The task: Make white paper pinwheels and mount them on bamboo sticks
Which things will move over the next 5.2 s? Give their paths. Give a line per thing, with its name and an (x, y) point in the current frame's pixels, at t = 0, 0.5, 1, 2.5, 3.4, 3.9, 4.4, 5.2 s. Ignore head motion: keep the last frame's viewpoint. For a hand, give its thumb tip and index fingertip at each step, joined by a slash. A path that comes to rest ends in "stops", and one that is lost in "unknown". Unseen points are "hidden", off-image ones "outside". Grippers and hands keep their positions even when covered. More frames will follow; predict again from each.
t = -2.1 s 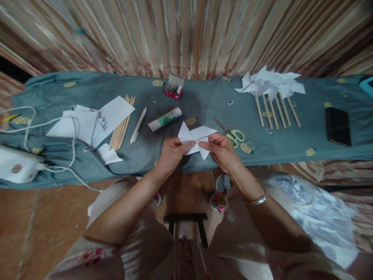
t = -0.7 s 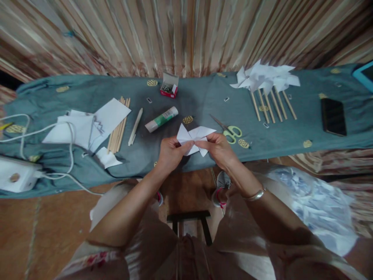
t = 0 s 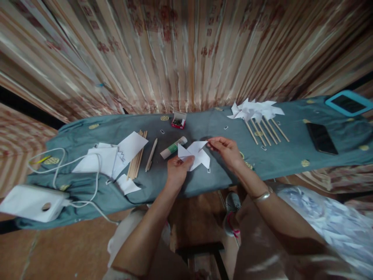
white paper pinwheel: (195, 155) (185, 151) (179, 149) (202, 147) (204, 145) (206, 150) stops
left hand: (195, 156)/(192, 156) (186, 152)/(185, 152) (181, 150)/(181, 150) (203, 150)/(201, 152) (205, 149)/(203, 148) (209, 153)/(207, 152) stops
right hand: (209, 141)/(209, 143) (180, 121)/(179, 125) (178, 123)/(177, 124) (210, 154)/(211, 157) (216, 155)/(213, 156) (210, 155)/(212, 156) stops

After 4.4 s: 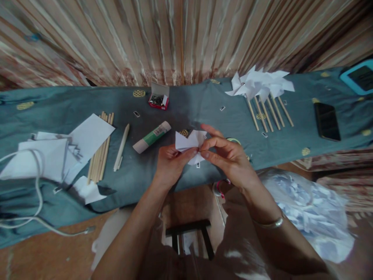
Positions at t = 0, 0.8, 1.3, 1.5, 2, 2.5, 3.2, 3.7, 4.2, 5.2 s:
white paper pinwheel: (193, 145) (191, 147) (192, 146) (193, 145) (199, 148) stops
right hand: (199, 153)/(202, 153) (198, 152)/(201, 151) (198, 150)/(201, 150) (206, 143)/(209, 133) (201, 154)/(205, 156) (199, 155)/(200, 149) (199, 154)/(200, 150) (199, 154)/(201, 151) (200, 152)/(201, 147) (199, 155)/(205, 152)

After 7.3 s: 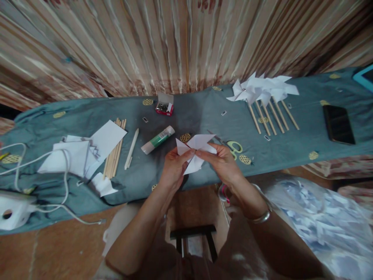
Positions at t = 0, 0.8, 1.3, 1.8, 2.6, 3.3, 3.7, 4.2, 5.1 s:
white paper pinwheel: (195, 150) (206, 146) (207, 147) (209, 148) (197, 180) (193, 177) (192, 175) (192, 174) (192, 170)
bamboo stick: hidden hidden (123, 139) (129, 135) (190, 182) (193, 189) (193, 189) (193, 189) (191, 193)
left hand: (201, 150)/(195, 148) (132, 144)/(130, 143) (120, 154)/(119, 152) (125, 158)/(126, 152) (187, 198)/(189, 200) stops
right hand: (194, 152)/(194, 147) (206, 148)/(206, 143) (208, 149)/(207, 142) (210, 150)/(209, 142) (201, 181)/(200, 182) (199, 176)/(197, 175) (198, 175)/(196, 174) (198, 175)/(195, 173) (194, 170)/(193, 171)

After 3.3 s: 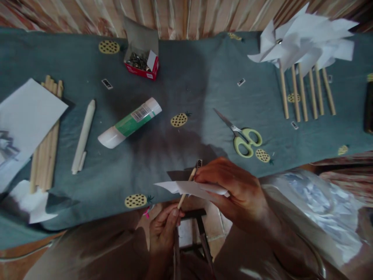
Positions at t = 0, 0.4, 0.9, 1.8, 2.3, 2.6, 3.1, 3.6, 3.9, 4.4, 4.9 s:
white paper pinwheel: (190, 189) (189, 186) (188, 185) (188, 175) (186, 169) (186, 166) (186, 169) (185, 164) (185, 162) (210, 222) (245, 236)
bamboo stick: (186, 191) (186, 191) (187, 192) (184, 197) (183, 195) (182, 199) (183, 212) (184, 220) (185, 219) (188, 217) (202, 210)
left hand: (176, 209)/(180, 208) (178, 208)/(182, 209) (177, 207)/(182, 211) (179, 209)/(183, 208) (181, 216)/(183, 209) (183, 221)/(183, 209) (185, 231)/(186, 211) (191, 237)/(185, 209) (193, 224)/(188, 199) (191, 231)/(193, 212) (203, 226)/(203, 210)
right hand: (199, 188)/(196, 188) (198, 185)/(195, 185) (198, 185)/(194, 185) (191, 177)/(189, 177) (188, 171)/(188, 167) (186, 167)/(193, 168) (187, 171)/(190, 168) (187, 166)/(188, 166) (188, 165)/(186, 160) (226, 212)/(218, 212) (259, 222)/(257, 238)

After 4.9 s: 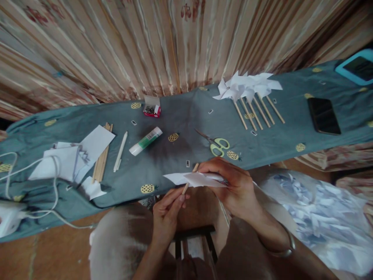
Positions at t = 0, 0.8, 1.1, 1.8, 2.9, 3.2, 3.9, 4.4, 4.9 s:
white paper pinwheel: (195, 180) (193, 179) (190, 172) (177, 172) (176, 172) (177, 165) (181, 144) (199, 115) (192, 112)
bamboo stick: (186, 187) (185, 190) (182, 193) (176, 204) (178, 209) (178, 208) (179, 186) (192, 152) (188, 146)
metal thumbtack: hidden hidden hidden hidden hidden hidden (181, 144) (199, 115) (192, 112)
left hand: (186, 194)/(188, 188) (184, 196)/(185, 189) (182, 200)/(183, 192) (181, 206)/(178, 197) (184, 207)/(180, 198) (183, 207)/(180, 198) (187, 184)/(183, 174) (201, 148)/(195, 147) (196, 144)/(191, 144)
right hand: (203, 176)/(197, 177) (200, 175)/(198, 175) (190, 172)/(190, 168) (177, 175)/(178, 172) (175, 176)/(178, 173) unknown

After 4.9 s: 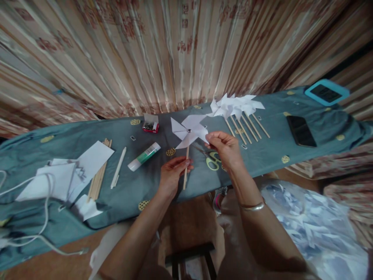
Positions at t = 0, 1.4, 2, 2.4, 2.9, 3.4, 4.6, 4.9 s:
right hand: (204, 136)/(207, 139) (202, 138)/(202, 140) (199, 142)/(202, 144) (191, 147)/(200, 154) (194, 145)/(202, 153) (187, 150)/(194, 155) (199, 141)/(202, 146) (195, 145)/(203, 154)

